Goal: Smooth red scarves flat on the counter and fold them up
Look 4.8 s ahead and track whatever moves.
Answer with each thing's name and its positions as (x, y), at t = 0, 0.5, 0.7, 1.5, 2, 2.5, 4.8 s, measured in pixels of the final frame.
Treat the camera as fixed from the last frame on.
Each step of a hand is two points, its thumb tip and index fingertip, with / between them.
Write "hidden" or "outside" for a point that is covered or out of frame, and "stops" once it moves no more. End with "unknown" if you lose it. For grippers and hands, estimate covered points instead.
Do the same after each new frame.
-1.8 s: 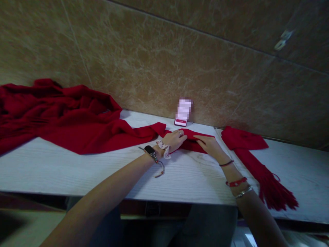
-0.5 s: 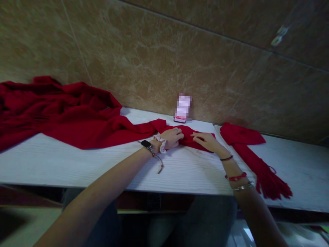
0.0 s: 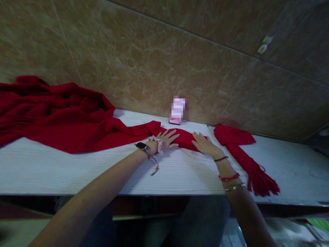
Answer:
red fringed scarf: (154, 130) (156, 129) (156, 129) (157, 130) (161, 131) (149, 137) (138, 143)
left hand: (177, 146)/(178, 136) (183, 138)/(184, 133) (179, 138)/(178, 132) (179, 141)/(175, 133) (155, 131)/(154, 122) (117, 142)/(120, 130) (87, 149)/(96, 146)
right hand: (193, 142)/(191, 135) (191, 141)/(190, 134) (204, 142)/(201, 136) (204, 141)/(201, 134) (182, 137)/(179, 131) (189, 138)/(183, 135) (168, 146)/(159, 144)

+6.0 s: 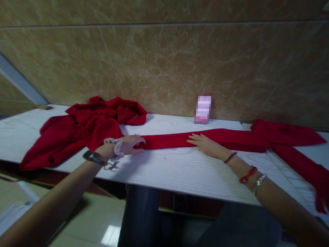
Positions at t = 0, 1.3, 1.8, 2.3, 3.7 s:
red fringed scarf: (170, 141) (173, 138) (182, 138) (180, 137) (177, 137)
left hand: (144, 147)/(147, 141) (185, 142)/(190, 134) (182, 142)/(185, 135) (219, 136)/(218, 127) (206, 144)/(203, 134)
right hand: (197, 146)/(186, 142) (191, 143)/(189, 135) (224, 136)/(220, 130) (234, 132)/(230, 124) (237, 137)/(232, 130)

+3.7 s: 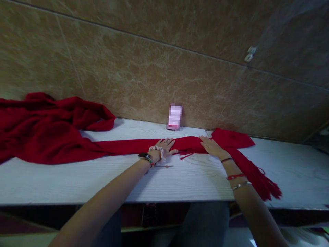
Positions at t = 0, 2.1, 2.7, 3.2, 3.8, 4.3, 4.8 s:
red fringed scarf: (149, 145) (135, 147) (132, 149) (133, 148) (134, 149) (140, 148) (145, 148)
left hand: (176, 151)/(174, 142) (87, 148)/(101, 145) (78, 150)/(91, 142) (93, 150)/(102, 147) (94, 155)/(109, 155) (137, 162)/(144, 155) (145, 152)/(148, 144)
right hand: (201, 143)/(199, 137) (161, 150)/(150, 148) (162, 152)/(150, 151) (161, 150)/(151, 148) (160, 154)/(149, 152) (158, 155)/(151, 149) (157, 151)/(156, 142)

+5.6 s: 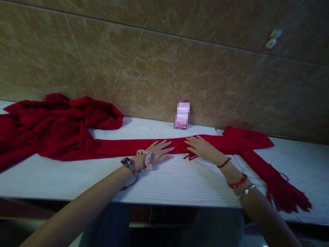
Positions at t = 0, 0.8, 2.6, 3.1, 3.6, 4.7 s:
red fringed scarf: (154, 146) (149, 147) (142, 146) (146, 144) (159, 133) (187, 147)
left hand: (170, 155)/(174, 149) (130, 158)/(137, 149) unknown
right hand: (188, 148)/(184, 142) (164, 155)/(160, 149) (149, 149)/(147, 151) (156, 147)/(155, 147) (167, 138)/(163, 132) (238, 134)/(229, 127)

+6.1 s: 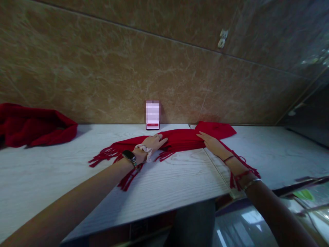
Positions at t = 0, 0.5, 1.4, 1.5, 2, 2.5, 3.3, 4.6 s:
red fringed scarf: (167, 141) (153, 143) (124, 154) (123, 154) (115, 154) (112, 156) (110, 156) (119, 155)
left hand: (159, 142)/(166, 138) (159, 151)/(168, 139) (117, 157)/(124, 150) (111, 159)/(120, 149) (89, 149)/(96, 144) (76, 166)/(88, 152) unknown
right hand: (206, 141)/(196, 136) (190, 143)/(180, 137) (163, 147)/(155, 140) (150, 148)/(144, 143) (153, 143)/(143, 141) (155, 149)/(141, 149) (162, 145)/(152, 145) (150, 150)/(140, 147)

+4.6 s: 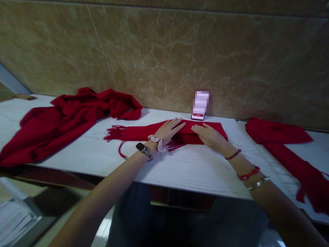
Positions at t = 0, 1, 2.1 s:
left hand: (170, 133)/(184, 125) (190, 132)/(191, 124) (190, 134)/(192, 127)
right hand: (199, 136)/(189, 131) (219, 131)/(215, 125) (205, 131)/(200, 125)

